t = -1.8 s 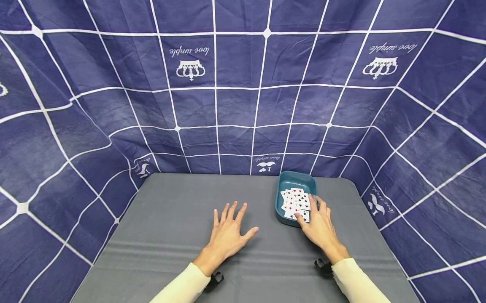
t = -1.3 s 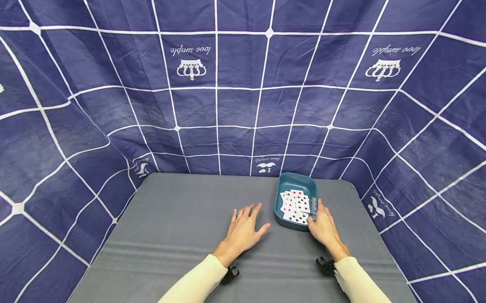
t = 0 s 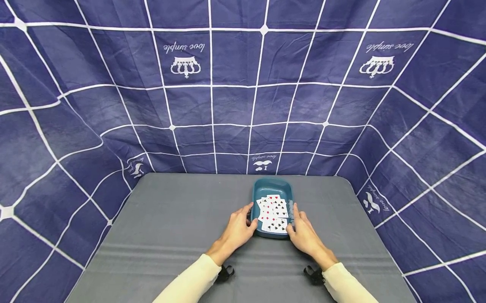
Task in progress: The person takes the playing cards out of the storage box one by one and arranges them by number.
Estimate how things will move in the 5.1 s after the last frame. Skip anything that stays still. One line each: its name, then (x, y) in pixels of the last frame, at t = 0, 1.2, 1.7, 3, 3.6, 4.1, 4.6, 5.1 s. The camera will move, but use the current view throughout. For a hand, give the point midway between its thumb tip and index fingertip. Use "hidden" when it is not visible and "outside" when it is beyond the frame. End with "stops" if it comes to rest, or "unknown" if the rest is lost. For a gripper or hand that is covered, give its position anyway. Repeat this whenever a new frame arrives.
teal plastic storage box: (273, 208) (251, 213) (245, 217) (238, 215) stops
black spades playing card: (280, 209) (280, 209) (280, 209) (280, 209) (280, 209) (280, 209) (224, 210) (224, 207)
left hand: (251, 214) (228, 220) (225, 224) stops
right hand: (292, 216) (267, 221) (261, 225) (250, 221) (238, 219) stops

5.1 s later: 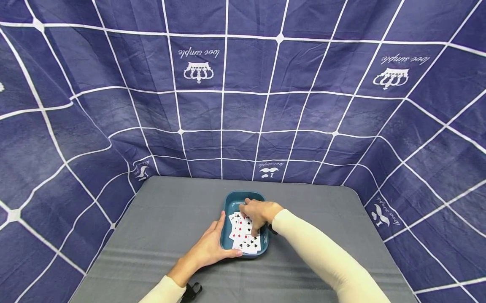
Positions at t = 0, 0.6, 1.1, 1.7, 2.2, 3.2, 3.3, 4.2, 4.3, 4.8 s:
black spades playing card: (251, 224) (249, 221) (248, 216) (256, 218) (275, 219) (283, 222) stops
right hand: (246, 231) (241, 228) (242, 223) (253, 226) (270, 226) (277, 230) (277, 229) (275, 229) (275, 229) (276, 222)

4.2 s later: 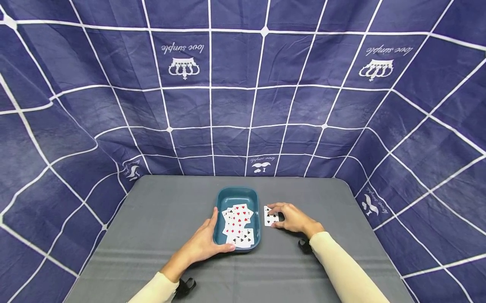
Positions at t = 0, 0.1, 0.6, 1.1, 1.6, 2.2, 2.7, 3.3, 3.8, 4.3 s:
six of hearts playing card: (240, 215) (240, 215) (240, 215) (240, 215) (240, 215) (240, 215) (239, 215) (238, 215) (238, 210) (241, 201)
right hand: (268, 223) (268, 223) (268, 216) (256, 209) (239, 211) (231, 218) (232, 221) (232, 220) (231, 216) (235, 206)

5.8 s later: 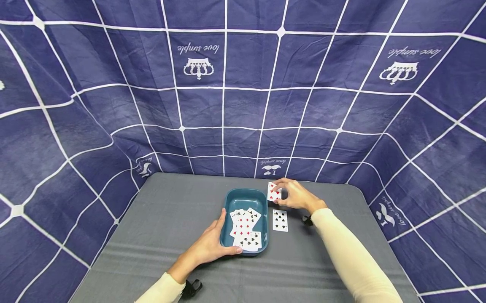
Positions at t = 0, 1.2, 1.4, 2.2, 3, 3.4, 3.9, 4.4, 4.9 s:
right hand: (272, 199) (277, 204) (276, 203) (276, 202) (276, 197) (276, 195) (266, 198) (250, 207) (239, 219)

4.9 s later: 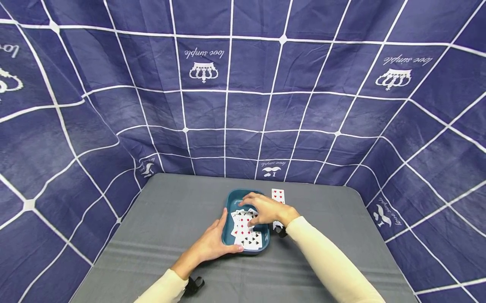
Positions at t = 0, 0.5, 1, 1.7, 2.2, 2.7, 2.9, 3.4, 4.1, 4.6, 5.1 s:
six of diamonds playing card: (244, 224) (244, 224) (243, 226) (242, 226) (244, 221) (249, 215) (253, 213) (258, 212) (272, 207) (282, 202) (289, 198)
right hand: (240, 218) (237, 231) (237, 234) (236, 234) (236, 225) (242, 218) (245, 215) (251, 217) (267, 211) (278, 206) (286, 203)

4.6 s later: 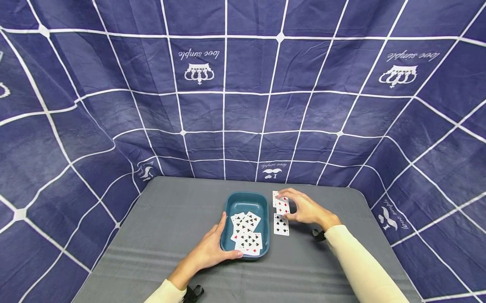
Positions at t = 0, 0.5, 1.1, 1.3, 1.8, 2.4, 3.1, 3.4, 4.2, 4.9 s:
six of diamonds playing card: (283, 205) (290, 201) (296, 200) stops
right hand: (279, 209) (287, 206) (292, 207) (293, 207) (296, 208) (296, 209) (294, 204) (287, 206) (250, 222) (240, 235)

